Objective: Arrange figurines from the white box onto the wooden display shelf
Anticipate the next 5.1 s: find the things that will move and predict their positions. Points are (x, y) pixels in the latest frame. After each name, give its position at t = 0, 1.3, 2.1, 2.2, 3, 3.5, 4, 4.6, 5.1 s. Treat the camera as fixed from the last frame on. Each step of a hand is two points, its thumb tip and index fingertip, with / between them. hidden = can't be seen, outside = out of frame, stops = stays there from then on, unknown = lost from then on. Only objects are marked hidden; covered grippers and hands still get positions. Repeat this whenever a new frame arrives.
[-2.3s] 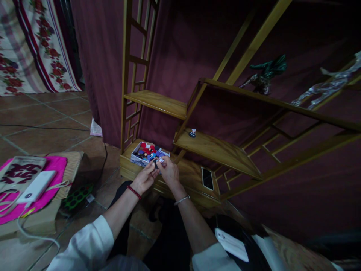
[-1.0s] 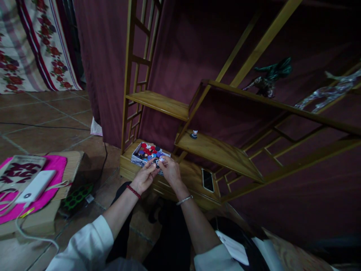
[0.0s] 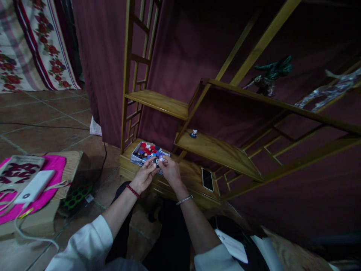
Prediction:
small white cat figurine on a dark base: (159, 160) (159, 160) (162, 160) (161, 160) (164, 160) (168, 160) (171, 159) (173, 156) (175, 155)
left hand: (156, 165)/(154, 157) (156, 164)/(155, 157) (159, 164)/(159, 156) (159, 164)/(159, 156) (163, 164)/(162, 157) (165, 164)/(165, 157) (168, 164)/(169, 157) (172, 160)/(172, 155) (173, 159)/(173, 154)
right hand: (159, 162)/(160, 158) (160, 162)/(160, 156) (162, 162)/(161, 160) (163, 163)/(162, 160) (166, 163)/(164, 159) (170, 162)/(167, 158) (172, 161)/(169, 156) (175, 159)/(172, 154) (174, 161)/(172, 153)

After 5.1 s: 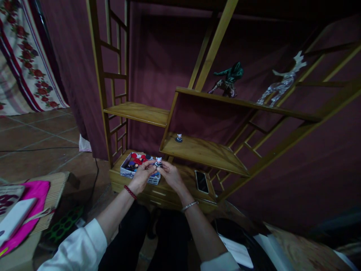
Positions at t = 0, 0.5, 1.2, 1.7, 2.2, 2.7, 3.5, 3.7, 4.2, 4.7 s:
small white cat figurine on a dark base: (159, 163) (157, 162) (156, 162) (159, 162) (160, 163) (160, 164) (166, 163) (169, 162) (179, 158) (187, 153)
left hand: (157, 167)/(156, 162) (155, 166)/(154, 161) (154, 166)/(153, 160) (157, 166)/(155, 162) (159, 168)/(157, 161) (160, 170)/(158, 163) (167, 168)/(165, 162) (169, 167)/(167, 161) (178, 164)/(177, 159) (182, 158)/(183, 153)
right hand: (158, 169)/(156, 161) (156, 168)/(156, 161) (157, 164)/(155, 161) (159, 165)/(158, 161) (160, 165)/(158, 162) (160, 166)/(158, 162) (166, 168)/(165, 161) (167, 170)/(167, 161) (178, 165)/(177, 158) (186, 159)/(186, 153)

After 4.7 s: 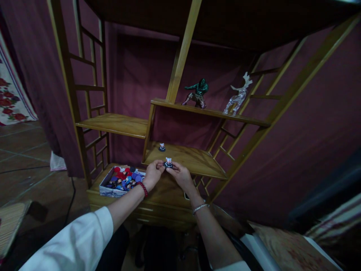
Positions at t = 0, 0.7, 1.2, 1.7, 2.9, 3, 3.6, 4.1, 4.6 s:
small white cat figurine on a dark base: (168, 163) (174, 159) (177, 157) (177, 154) (176, 149) stops
left hand: (164, 168)/(164, 163) (166, 165)/(171, 160) (169, 165)/(174, 157) (171, 163)/(174, 156) (173, 158)/(176, 155) stops
right hand: (167, 169)/(168, 163) (174, 165)/(174, 160) (176, 162)/(176, 157) (176, 159)/(176, 155) (176, 153)/(176, 150) stops

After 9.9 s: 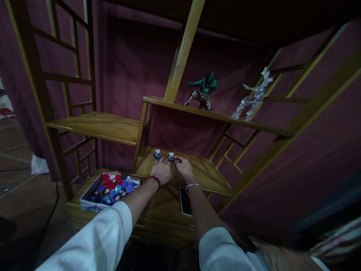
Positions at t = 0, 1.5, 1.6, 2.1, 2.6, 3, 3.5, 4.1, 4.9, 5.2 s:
left hand: (170, 168)/(171, 165) (164, 193)/(169, 179) (163, 196)/(168, 180) (156, 208)/(162, 196) (134, 220)/(138, 214) (114, 223)/(120, 205) (115, 218)/(124, 205) (122, 219)/(121, 201) stops
right hand: (176, 161)/(174, 158) (174, 175)/(170, 171) (173, 176)/(170, 173) (165, 192)/(166, 178) (141, 214)/(140, 196) (122, 216)/(121, 203) (118, 206)/(119, 205) (118, 201)/(120, 205) (125, 194)/(127, 188) (123, 192)/(127, 186)

